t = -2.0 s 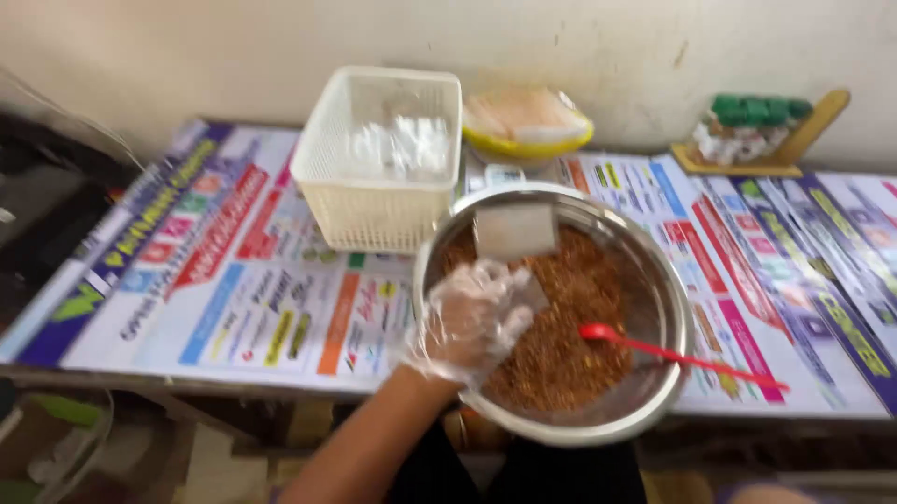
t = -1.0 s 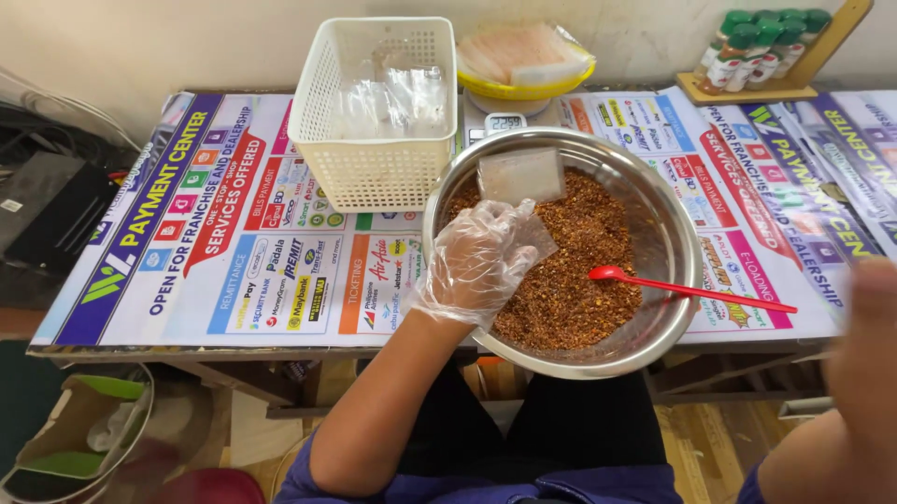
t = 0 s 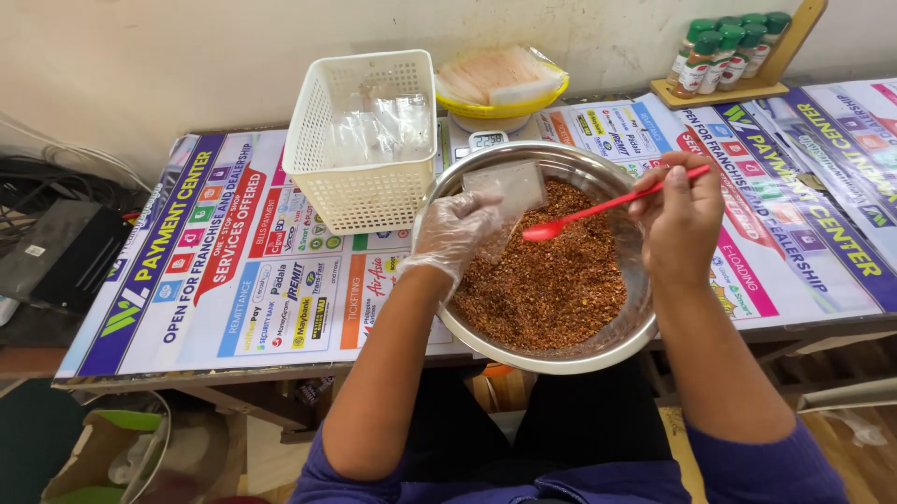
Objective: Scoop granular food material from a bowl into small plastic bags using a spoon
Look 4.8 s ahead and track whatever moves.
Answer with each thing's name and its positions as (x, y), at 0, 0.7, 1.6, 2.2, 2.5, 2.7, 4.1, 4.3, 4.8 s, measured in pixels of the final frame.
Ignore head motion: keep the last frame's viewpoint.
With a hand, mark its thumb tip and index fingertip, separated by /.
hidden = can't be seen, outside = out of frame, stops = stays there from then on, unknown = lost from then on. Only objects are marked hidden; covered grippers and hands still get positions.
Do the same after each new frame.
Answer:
red plastic spoon: (611, 204) (636, 199) (632, 203) (644, 196) (641, 197) (633, 199) (625, 185) (635, 184) (638, 197)
small clear plastic bag: (495, 232) (508, 209) (502, 218) (513, 222) (511, 225) (510, 229) (500, 234) (474, 211) (469, 203)
left hand: (497, 214)/(504, 198) (496, 219)/(493, 214) (492, 212)/(481, 205) (489, 209)/(472, 206) (490, 234)/(469, 219) (493, 237)/(481, 223) (499, 217)/(499, 211) (470, 196)/(458, 190) (478, 199)/(466, 193)
right hand: (679, 168)/(671, 159) (692, 172)/(687, 174) (680, 171)/(670, 195) (709, 175)/(703, 190) (710, 174)/(704, 195) (700, 174)/(694, 196) (704, 165)/(691, 185) (715, 169)/(703, 187) (715, 172)/(701, 192)

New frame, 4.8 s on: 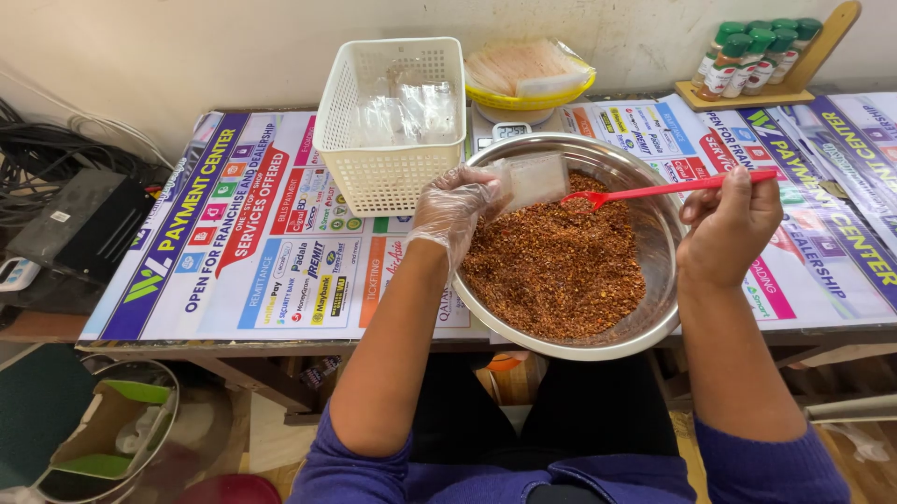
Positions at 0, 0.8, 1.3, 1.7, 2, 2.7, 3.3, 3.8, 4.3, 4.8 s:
red plastic spoon: (664, 189) (620, 225) stops
small clear plastic bag: (492, 190) (502, 152) (380, 124) (383, 121) (369, 109) (401, 120) (417, 124) (417, 130) (423, 132) hidden
left hand: (501, 187)/(490, 181) (492, 141)/(495, 137) (345, 115)/(367, 115) (345, 121)/(363, 119) (323, 107)/(356, 101) (363, 105)/(383, 110) (379, 118)/(396, 124) (384, 135)/(401, 136) (431, 134)/(412, 151) (513, 146)/(502, 153)
right hand: (739, 171)/(724, 190) (648, 191)/(649, 218) (647, 187)/(652, 214) (648, 187)/(654, 216) (649, 186)/(653, 214) (651, 185)/(657, 216) stops

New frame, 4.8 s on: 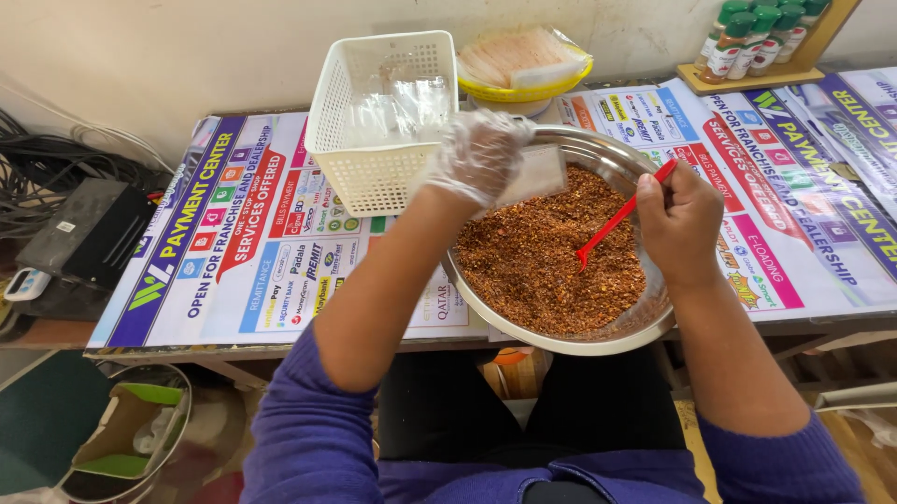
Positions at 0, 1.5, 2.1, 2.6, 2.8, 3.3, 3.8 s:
red plastic spoon: (624, 213) (637, 190) (628, 176) (612, 169) (622, 175) (662, 175) (604, 196)
small clear plastic bag: hidden (531, 188) (537, 208) stops
left hand: (506, 137)/(495, 144) (516, 204)/(515, 200) (522, 212)/(515, 224) (518, 222)/(514, 221) (515, 220)/(509, 221) (505, 227)/(503, 228) (523, 210)/(527, 213)
right hand: (653, 175)/(652, 203) (695, 155)/(690, 153) (691, 151)/(687, 159) (673, 154)/(664, 161) (683, 152)/(675, 159) (763, 153)/(738, 163) (689, 153)/(670, 161)

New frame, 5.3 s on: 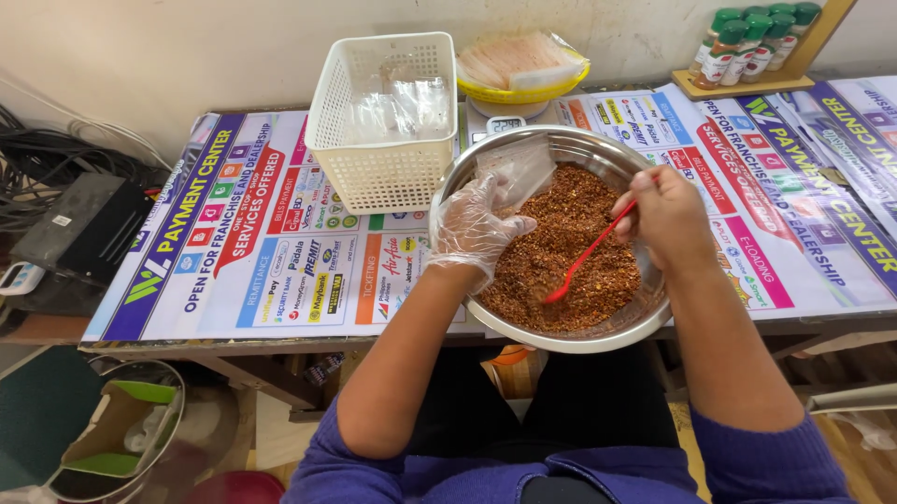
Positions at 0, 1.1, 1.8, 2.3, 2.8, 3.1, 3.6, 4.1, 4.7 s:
red plastic spoon: (596, 244) (631, 180) (663, 176) (661, 180) (690, 209) (671, 219) (659, 223) (655, 226) (648, 227)
small clear plastic bag: (521, 179) (527, 200) (485, 179) (497, 193) (405, 102) (381, 106) (417, 114) (408, 120) hidden
left hand: (531, 221)/(505, 189) (523, 243)/(510, 199) (508, 214)/(488, 176) (490, 187)/(507, 183) (401, 98)/(410, 99) (368, 100)/(383, 96) (392, 109)/(408, 106) (387, 123)/(400, 131) (439, 117)/(433, 135)
right hand: (647, 174)/(637, 183) (716, 158)/(706, 163) (765, 163)/(751, 162) (757, 159)/(733, 167) (791, 196)/(770, 194) (745, 204)/(732, 202) (738, 205)/(721, 202) (735, 207)/(718, 204) (727, 205)/(712, 203)

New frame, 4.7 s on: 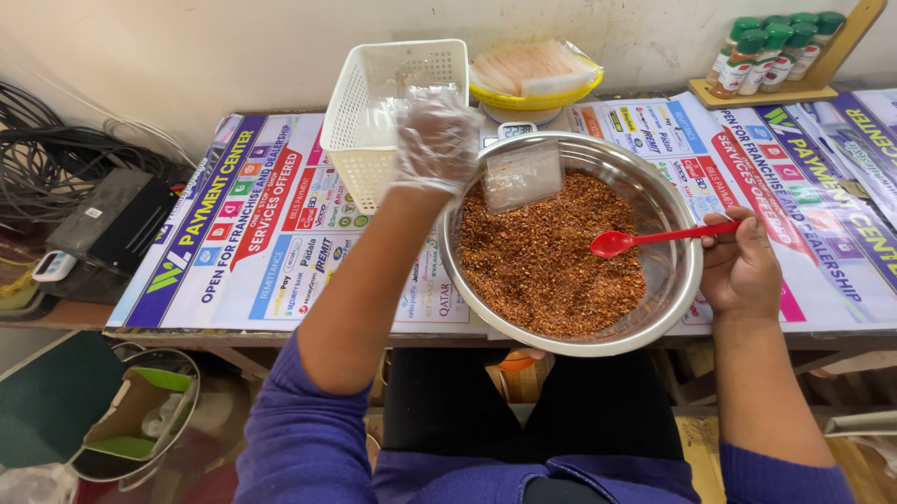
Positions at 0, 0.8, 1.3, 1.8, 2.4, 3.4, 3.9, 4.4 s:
red plastic spoon: (664, 237) (666, 240) (698, 247) (659, 242) (716, 225) (645, 228) (650, 226) (670, 212)
small clear plastic bag: hidden (532, 173) (559, 207) (552, 223) (548, 222) (550, 229) (550, 230) (507, 208)
left hand: (456, 121)/(449, 139) (491, 143)/(480, 137) (534, 207)/(534, 211) (531, 232)/(529, 225) (527, 234)/(527, 227) (542, 227)/(546, 238) (538, 231)/(546, 236) (504, 208)/(491, 201)
right hand: (748, 216)/(731, 213) (747, 219)/(731, 215) (802, 231)/(774, 239) (735, 220)/(722, 234) (832, 217)/(799, 223) (737, 225)/(721, 225) (745, 223)/(729, 224) (765, 223)/(750, 221)

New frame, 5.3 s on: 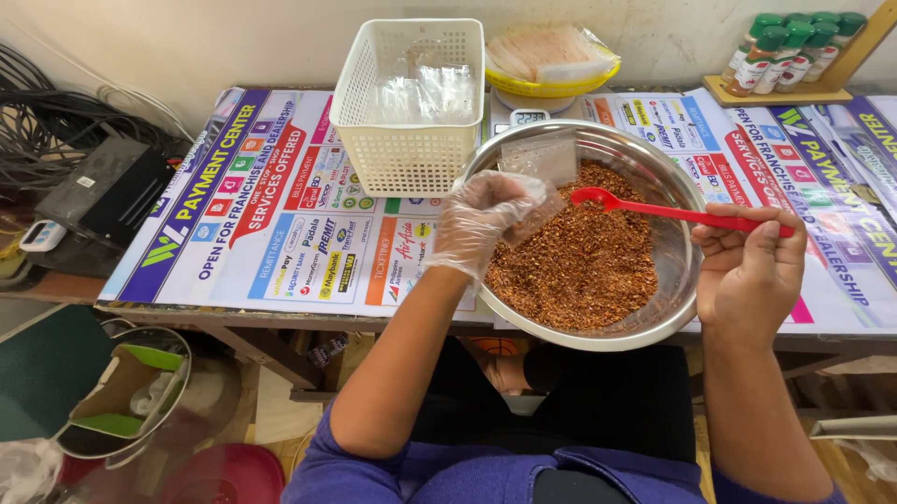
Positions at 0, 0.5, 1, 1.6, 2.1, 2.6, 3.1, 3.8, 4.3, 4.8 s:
red plastic spoon: (676, 213) (675, 218) (670, 221) (684, 208) (661, 184) (664, 150) (674, 136) (641, 175) (646, 184) (670, 172)
small clear plastic bag: (530, 211) (440, 83) hidden hidden hidden hidden hidden hidden hidden hidden
left hand: (525, 203)/(517, 189) (435, 84)/(441, 73) (412, 113)/(428, 108) (438, 121)/(426, 112) (459, 306)/(479, 331) (504, 358)/(508, 356) (501, 357)/(501, 358) (497, 364)/(491, 368) (476, 360)/(489, 357) (455, 239)/(457, 246)
right hand: (771, 217)/(755, 217) (768, 218)/(752, 217) (762, 218)/(748, 218) (770, 208)/(757, 208) (709, 165)/(697, 169) (684, 124)/(685, 129) (701, 115)/(699, 121) (655, 181)/(664, 179) (657, 194)/(686, 187) (707, 166)/(701, 177)

